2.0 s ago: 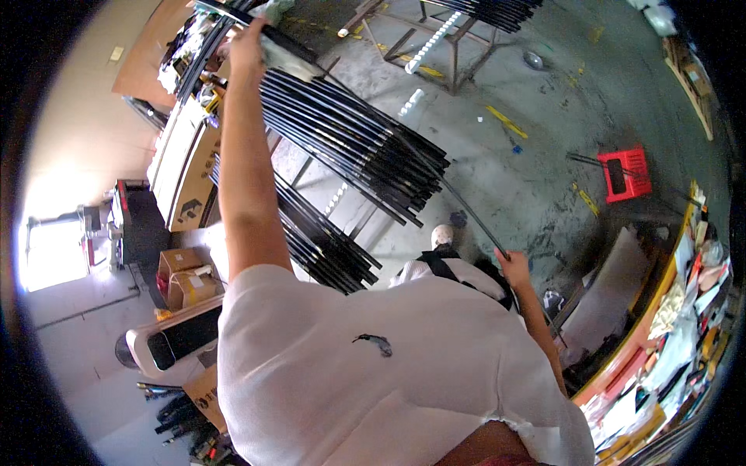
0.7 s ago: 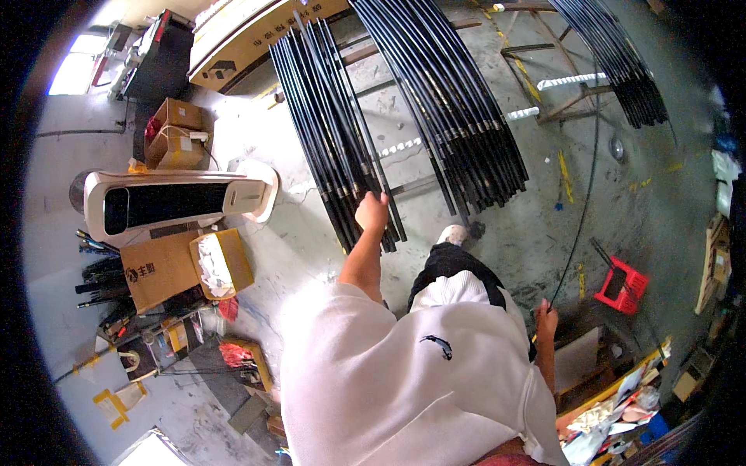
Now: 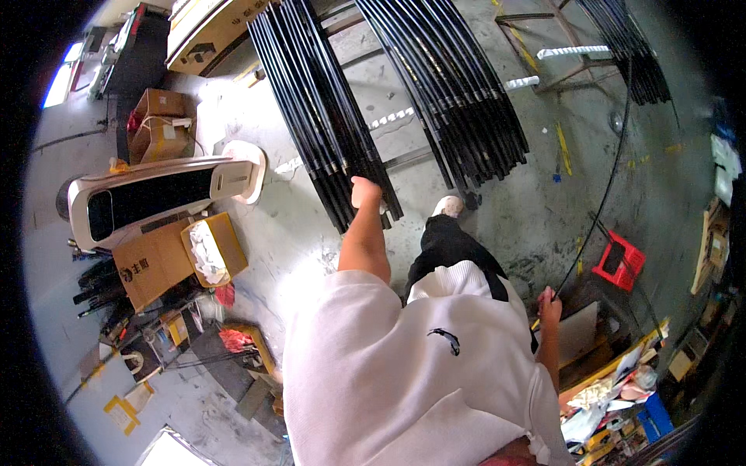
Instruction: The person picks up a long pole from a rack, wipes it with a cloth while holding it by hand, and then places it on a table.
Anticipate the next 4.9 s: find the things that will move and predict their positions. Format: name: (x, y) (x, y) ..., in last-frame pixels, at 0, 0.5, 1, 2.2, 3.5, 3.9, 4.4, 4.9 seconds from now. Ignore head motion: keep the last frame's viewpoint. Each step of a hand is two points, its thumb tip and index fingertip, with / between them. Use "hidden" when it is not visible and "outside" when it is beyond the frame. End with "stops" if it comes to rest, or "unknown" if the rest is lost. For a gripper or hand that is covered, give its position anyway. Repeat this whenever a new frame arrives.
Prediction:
long thin black pole with yellow band and blue tip: (597, 218) (621, 229) (662, 251) hidden (606, 345) (594, 379) (578, 416) (592, 405)
stained white cloth: hidden hidden (526, 214) hidden hidden hidden (410, 207) hidden
left hand: (372, 184)/(359, 184) (387, 180)/(379, 176) (538, 209)/(538, 207) (537, 364)/(550, 362) (552, 333)/(556, 332) (546, 324)/(559, 322) (425, 194)/(418, 167) (396, 157)/(391, 149)
right hand: (547, 288)/(541, 301) (535, 286)/(531, 293) (642, 276)/(634, 271) (583, 395)/(582, 388) (587, 371)/(586, 371) (572, 385)/(576, 383) (583, 399)/(577, 390) (589, 389)/(582, 383)

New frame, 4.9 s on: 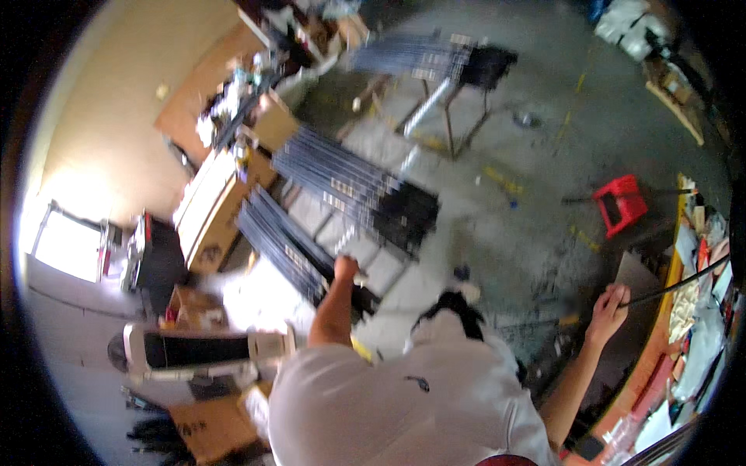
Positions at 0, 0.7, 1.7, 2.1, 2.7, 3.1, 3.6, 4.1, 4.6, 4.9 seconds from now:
long thin black pole with yellow band and blue tip: (647, 298) hidden (612, 286) (609, 279) (614, 295) (617, 305) (632, 285) (634, 284) (648, 293) (662, 286)
stained white cloth: hidden hidden hidden hidden hidden hidden (475, 292) (488, 291) (512, 288) (476, 286)
left hand: (368, 261)/(364, 259) (605, 336)/(615, 331) (595, 318)/(592, 313) (592, 315)/(593, 313) (576, 332)/(582, 326) (548, 303)/(559, 295) (498, 308)/(528, 274) (375, 408)/(466, 438) (532, 306)/(582, 309) (492, 253)/(501, 256)
right hand: (624, 290)/(612, 293) (599, 316)/(596, 314) (589, 307)/(592, 303) (586, 300)/(586, 300) (566, 312)/(570, 310) (589, 289)/(580, 291) (602, 277)/(592, 278) (602, 277)/(591, 279) (602, 294)/(590, 297) (608, 296)/(597, 299)

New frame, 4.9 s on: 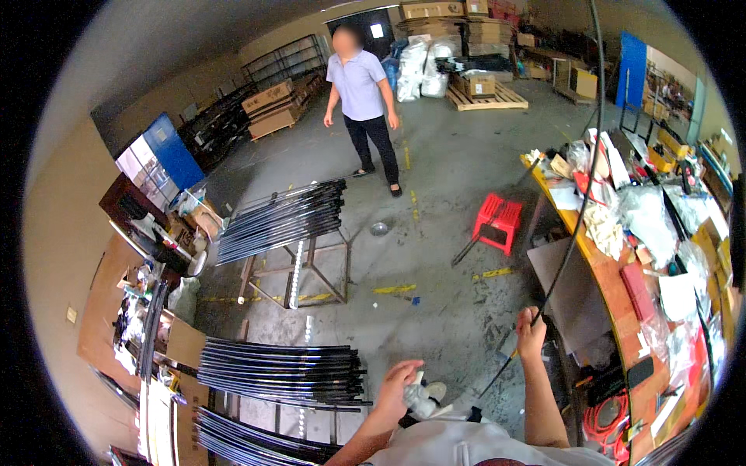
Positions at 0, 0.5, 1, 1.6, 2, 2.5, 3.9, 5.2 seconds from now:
long thin black pole with yellow band and blue tip: (565, 259) (564, 263) (565, 286) (581, 301) (608, 300) (575, 245) (483, 206) hidden
stained white cloth: (422, 396) (431, 385) (430, 393) (440, 374) (439, 372) (393, 278) (397, 205) (373, 244)
left hand: (414, 366)/(423, 362) (428, 358)/(436, 355) (427, 367)/(435, 366) (445, 372)/(440, 359) (434, 375)/(430, 366) (387, 276)/(393, 270) (393, 197)/(395, 204) (372, 241)/(374, 242)
right hand: (530, 310)/(524, 320) (523, 311)/(517, 321) (527, 327)/(520, 336) (546, 323)/(539, 334) (573, 315)/(566, 324) (551, 257)/(546, 266) (472, 226)/(471, 232) (473, 241)/(471, 245)

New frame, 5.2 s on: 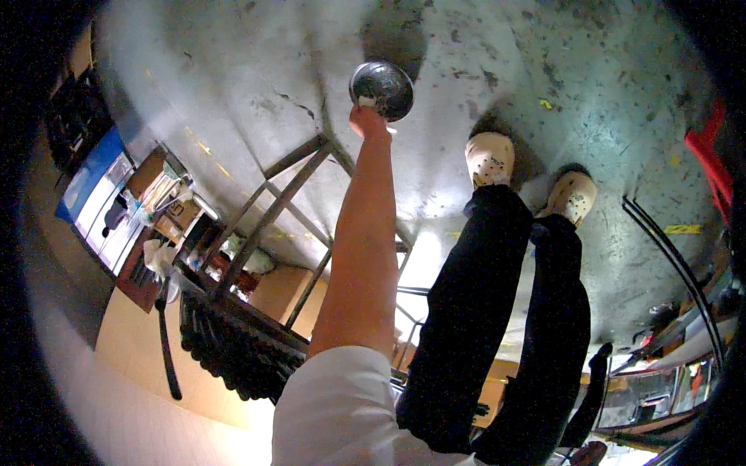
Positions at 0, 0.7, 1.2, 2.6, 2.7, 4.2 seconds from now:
stained white cloth: (371, 107) (382, 83) (355, 102) hidden hidden outside
left hand: (362, 101)/(368, 96) (377, 93)/(368, 84) (357, 90)/(354, 87) unknown
right hand: (597, 447)/(592, 444) (607, 439)/(606, 435) (602, 442)/(606, 436) outside outside outside

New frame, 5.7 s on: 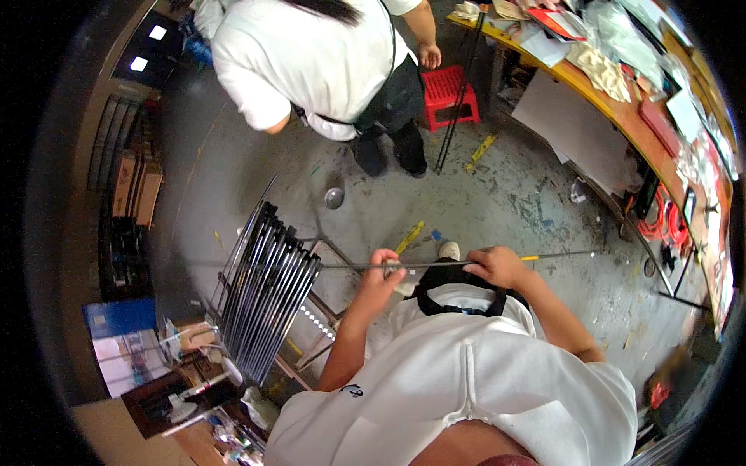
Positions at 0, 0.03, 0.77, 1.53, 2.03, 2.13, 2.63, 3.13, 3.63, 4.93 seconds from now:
long thin black pole with yellow band and blue tip: (396, 266) (395, 263) (559, 212) (599, 237) (629, 232) (634, 227) (634, 249) (669, 213) (607, 233) (591, 229)
stained white cloth: (396, 274) (394, 272) (554, 271) (574, 298) (585, 295) (575, 303) (616, 287) (595, 262) (463, 140) (588, 153)
left hand: (405, 271)/(395, 257) (402, 268)/(393, 254) (547, 272)/(531, 263) (566, 293)/(562, 290) (563, 296)/(558, 292) (569, 293)/(564, 290) (616, 270)/(610, 264) (587, 247)/(580, 253) (432, 97)/(426, 117) (608, 90)/(584, 52)
right hand: (469, 267)/(470, 261) (471, 262)/(472, 257) (570, 238)/(566, 242) (594, 260)/(598, 258) (627, 261)/(619, 256) (629, 261)/(617, 248) (624, 285)/(624, 264) (675, 233)/(654, 230) (634, 268)/(621, 274) (620, 270)/(608, 275)

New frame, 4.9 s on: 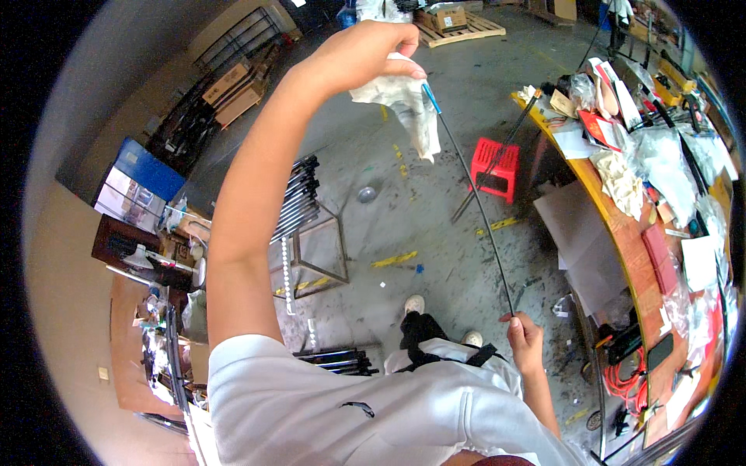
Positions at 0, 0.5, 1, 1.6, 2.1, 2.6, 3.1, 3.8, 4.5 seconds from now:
long thin black pole with yellow band and blue tip: (499, 262) (492, 274) (494, 273) (495, 274) (488, 283) (499, 279) (483, 289) hidden hidden
stained white cloth: (404, 105) (412, 105) (411, 113) (435, 121) (418, 135) (435, 126) (424, 173) (433, 296) (438, 363)
left hand: (418, 73)/(389, 53) (410, 71)/(403, 56) (405, 76)/(418, 51) (414, 165)/(416, 129) (394, 66)/(405, 77) (403, 41)/(429, 48) (406, 115)/(418, 118) (438, 295)/(452, 283) (392, 420)/(403, 402)
right hand: (513, 319)/(504, 324) (508, 320)/(499, 325) (508, 320)/(498, 326) (509, 324)/(500, 329) (505, 327)/(497, 330) (513, 325)/(504, 329) (505, 333)/(496, 341) (445, 342)/(463, 298) (450, 378)/(452, 375)

